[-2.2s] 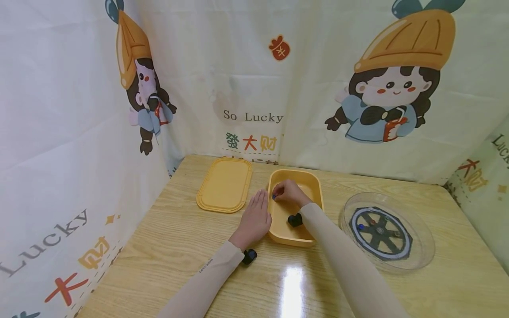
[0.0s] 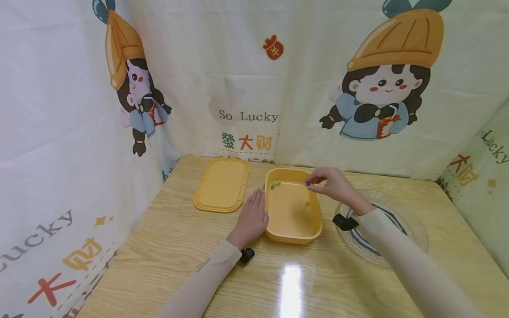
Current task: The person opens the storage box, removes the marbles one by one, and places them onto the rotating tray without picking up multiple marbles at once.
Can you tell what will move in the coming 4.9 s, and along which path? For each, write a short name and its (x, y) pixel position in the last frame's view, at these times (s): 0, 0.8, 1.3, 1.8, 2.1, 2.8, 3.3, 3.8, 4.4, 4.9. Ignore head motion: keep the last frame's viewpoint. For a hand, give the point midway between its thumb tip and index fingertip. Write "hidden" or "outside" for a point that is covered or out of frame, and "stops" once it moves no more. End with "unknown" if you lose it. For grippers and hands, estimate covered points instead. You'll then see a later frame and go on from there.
blue glass marble: (308, 184) (349, 192) (372, 204) (377, 222) (379, 221) (382, 232) (378, 235) stops
right hand: (308, 187) (350, 195) (373, 207) (379, 225) (381, 227) (383, 238) (381, 241) (381, 228) (351, 193) (313, 178)

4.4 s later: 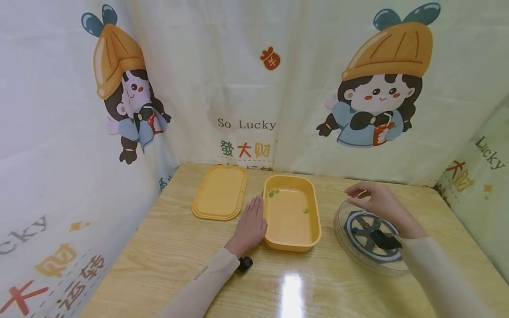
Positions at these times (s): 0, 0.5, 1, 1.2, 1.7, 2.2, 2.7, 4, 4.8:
right hand: (348, 199) (310, 184) (286, 184) (280, 185) (274, 194) (273, 197) (271, 198) (268, 204) (274, 194)

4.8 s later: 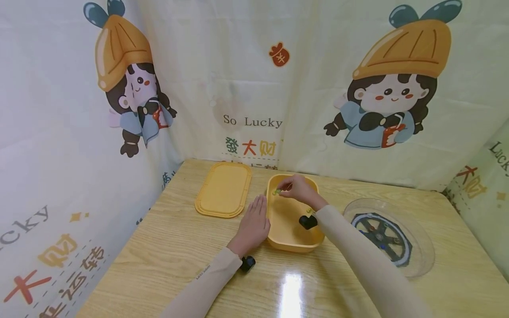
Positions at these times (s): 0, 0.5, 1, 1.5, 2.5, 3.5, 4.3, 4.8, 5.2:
green glass marble: (278, 191) (299, 190) (337, 197) (358, 209) (355, 214) hidden (356, 214) stops
right hand: (279, 193) (298, 194) (337, 199) (360, 210) (359, 216) (319, 181) (280, 187) (277, 193) (277, 195)

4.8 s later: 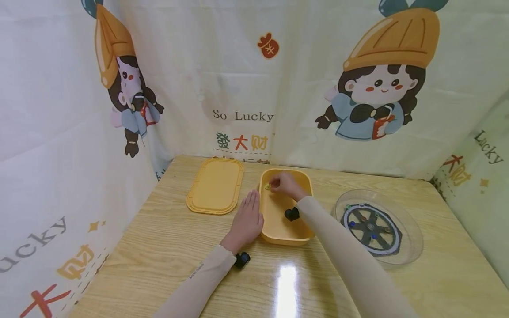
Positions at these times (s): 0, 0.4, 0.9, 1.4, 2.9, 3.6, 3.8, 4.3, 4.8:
yellow-green glass marble: (267, 187) (267, 187) (267, 187) (266, 192) (282, 194) (305, 206) (325, 211) (366, 209) (387, 219)
right hand: (270, 189) (270, 190) (267, 191) (265, 195) (280, 198) (309, 214) (325, 216) (366, 211) (390, 222)

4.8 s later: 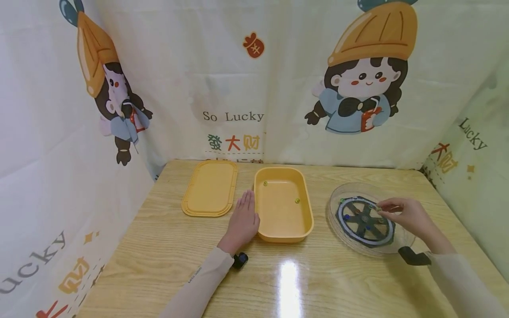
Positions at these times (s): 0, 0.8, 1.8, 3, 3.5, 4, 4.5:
yellow-green glass marble: (379, 209) (389, 231) (387, 235) (383, 228) stops
right hand: (382, 212) (392, 235) (392, 240) (345, 184) (299, 173) (271, 177) (265, 182)

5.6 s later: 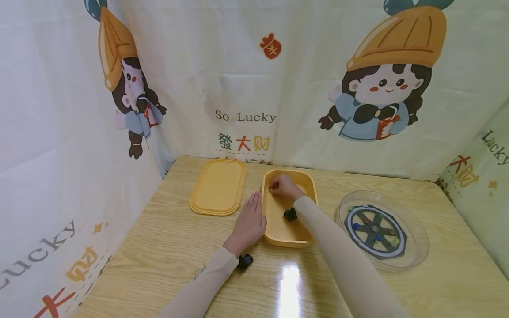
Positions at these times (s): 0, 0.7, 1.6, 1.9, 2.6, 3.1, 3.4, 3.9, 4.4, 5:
yellow-green glass marble: (271, 188) (272, 184) (286, 185) (311, 190) (384, 203) (405, 223) (410, 229) (413, 223) (401, 225) (399, 223)
right hand: (270, 192) (271, 186) (284, 187) (311, 193) (383, 206) (407, 224) (412, 230) (416, 225) (403, 229) (404, 227)

